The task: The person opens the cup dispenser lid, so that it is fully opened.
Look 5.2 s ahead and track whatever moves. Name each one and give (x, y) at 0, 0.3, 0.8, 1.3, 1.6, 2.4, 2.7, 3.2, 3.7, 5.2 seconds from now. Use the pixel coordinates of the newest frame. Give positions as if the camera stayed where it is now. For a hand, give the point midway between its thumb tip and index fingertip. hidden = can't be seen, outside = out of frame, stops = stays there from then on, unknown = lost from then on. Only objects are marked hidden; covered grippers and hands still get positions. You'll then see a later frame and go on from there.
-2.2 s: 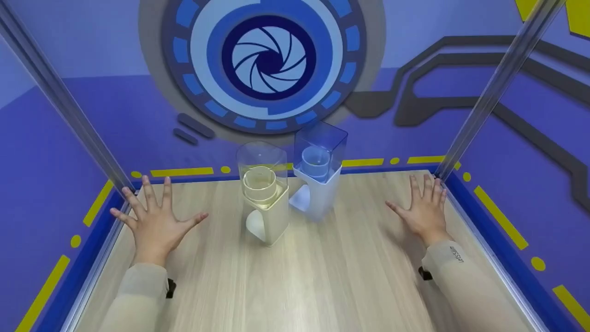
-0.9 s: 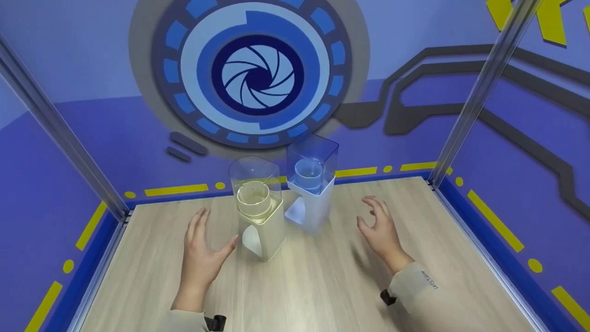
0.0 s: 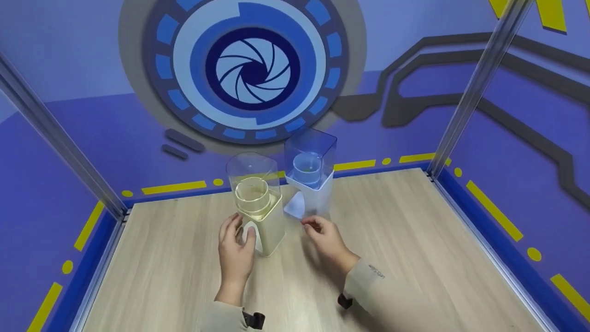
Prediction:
cream cup dispenser base: (261, 223) (260, 223) (261, 224) (262, 224) (262, 225) (262, 227) (259, 228) (258, 229) (260, 231) (272, 238)
clear dispenser lid: (254, 184) (254, 184) (255, 184) (255, 184) (255, 185) (256, 189) (253, 192) (253, 194) (254, 198) (265, 201)
left hand: (251, 224) (257, 223) (257, 224) (257, 227) (255, 228) (266, 234) (263, 233) stops
right hand: (307, 227) (294, 218) (287, 212) (285, 215) (285, 218) (286, 230) (282, 238) (278, 244) (278, 249) (304, 234)

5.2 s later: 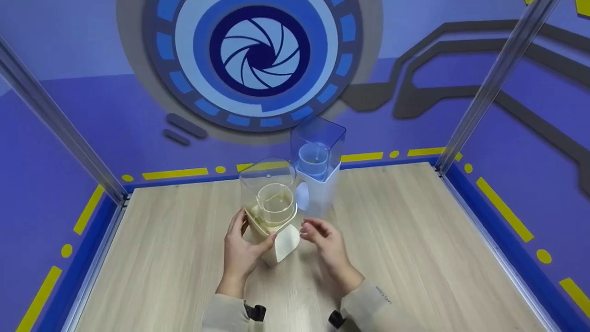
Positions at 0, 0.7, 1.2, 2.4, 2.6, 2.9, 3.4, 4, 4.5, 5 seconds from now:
cream cup dispenser base: (275, 230) (289, 237) (296, 243) stops
clear dispenser lid: (269, 192) (286, 201) (296, 209) (295, 208) (295, 209) (296, 209) (296, 208) (304, 198) (335, 185) (369, 189)
left hand: (265, 223) (274, 228) (282, 232) stops
right hand: (308, 227) (322, 201) (304, 199) (302, 200) (301, 199) (302, 198) (303, 197) (310, 189) (341, 178) (373, 182)

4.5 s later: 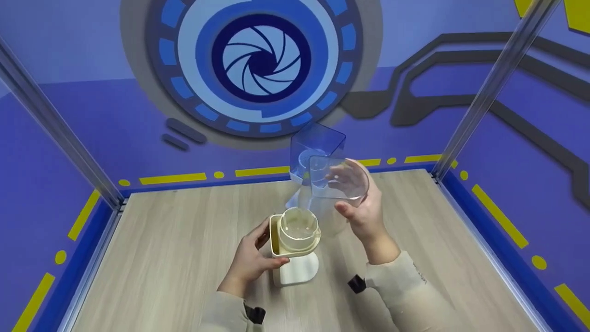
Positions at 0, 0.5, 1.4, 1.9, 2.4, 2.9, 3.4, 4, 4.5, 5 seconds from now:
cream cup dispenser base: (295, 248) (296, 249) (295, 249) (296, 248) (295, 248) (295, 249) (296, 249) (292, 244) (267, 232) (234, 219)
clear dispenser lid: (336, 192) (370, 196) (390, 214) (387, 220) (386, 219) (401, 215) (407, 217) stops
left hand: (285, 239) (285, 239) (284, 239) (284, 240) (284, 240) (284, 240) (283, 240) (280, 237) (260, 227) (233, 220)
right hand: (342, 185) (374, 189) (400, 209) (397, 214) (396, 216) (413, 216) stops

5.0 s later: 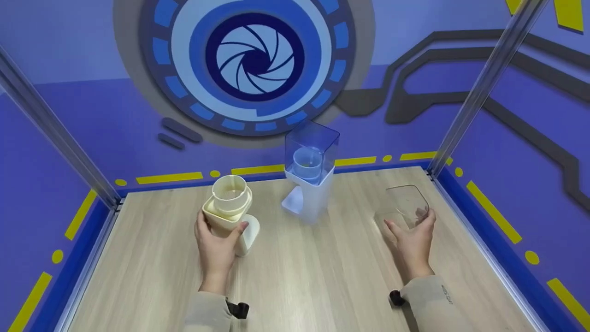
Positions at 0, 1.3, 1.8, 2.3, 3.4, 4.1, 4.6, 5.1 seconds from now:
cream cup dispenser base: (230, 217) (197, 218) stops
left hand: (228, 218) (198, 221) (207, 216) (246, 205) (307, 190) (306, 186) (302, 187) (298, 193)
right hand: (408, 215) (406, 218) (417, 213) (385, 191) (340, 167) (333, 172) (330, 176) (328, 188)

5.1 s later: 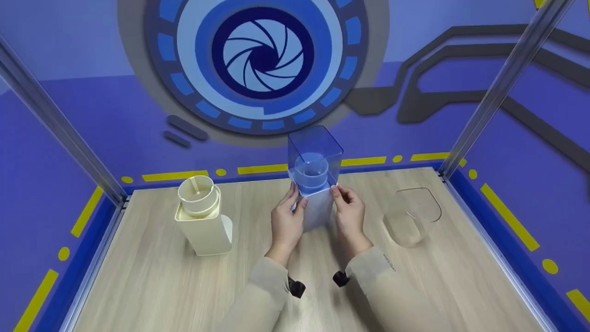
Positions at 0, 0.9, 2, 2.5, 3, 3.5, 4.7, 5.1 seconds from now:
light blue cup dispenser base: (313, 195) (312, 209) (307, 216) (306, 216) (305, 218) (307, 224) (302, 244) (301, 245)
translucent blue dispenser lid: (315, 159) (314, 173) (309, 178) (309, 179) (309, 181) (309, 189) (299, 211) (300, 212)
left hand: (305, 194) (299, 212) (299, 219) (309, 223) (306, 220) (302, 218) (294, 232) (294, 231)
right hand: (337, 189) (336, 211) (340, 204) (334, 184) (335, 192) (337, 206) (329, 224) (321, 199)

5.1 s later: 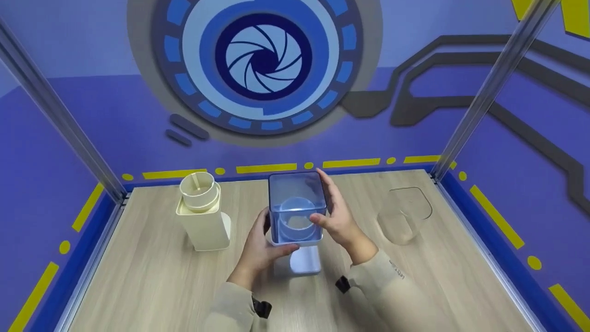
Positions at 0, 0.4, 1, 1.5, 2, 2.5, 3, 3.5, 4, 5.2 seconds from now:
translucent blue dispenser lid: (297, 206) (298, 207) (298, 207) (298, 206) (298, 205) (298, 204) (309, 196) (330, 188) (347, 183) (357, 188)
right hand: (317, 194) (313, 193) (314, 195) (314, 194) (315, 192) (315, 191) (328, 184) (352, 178) (369, 174) (367, 190)

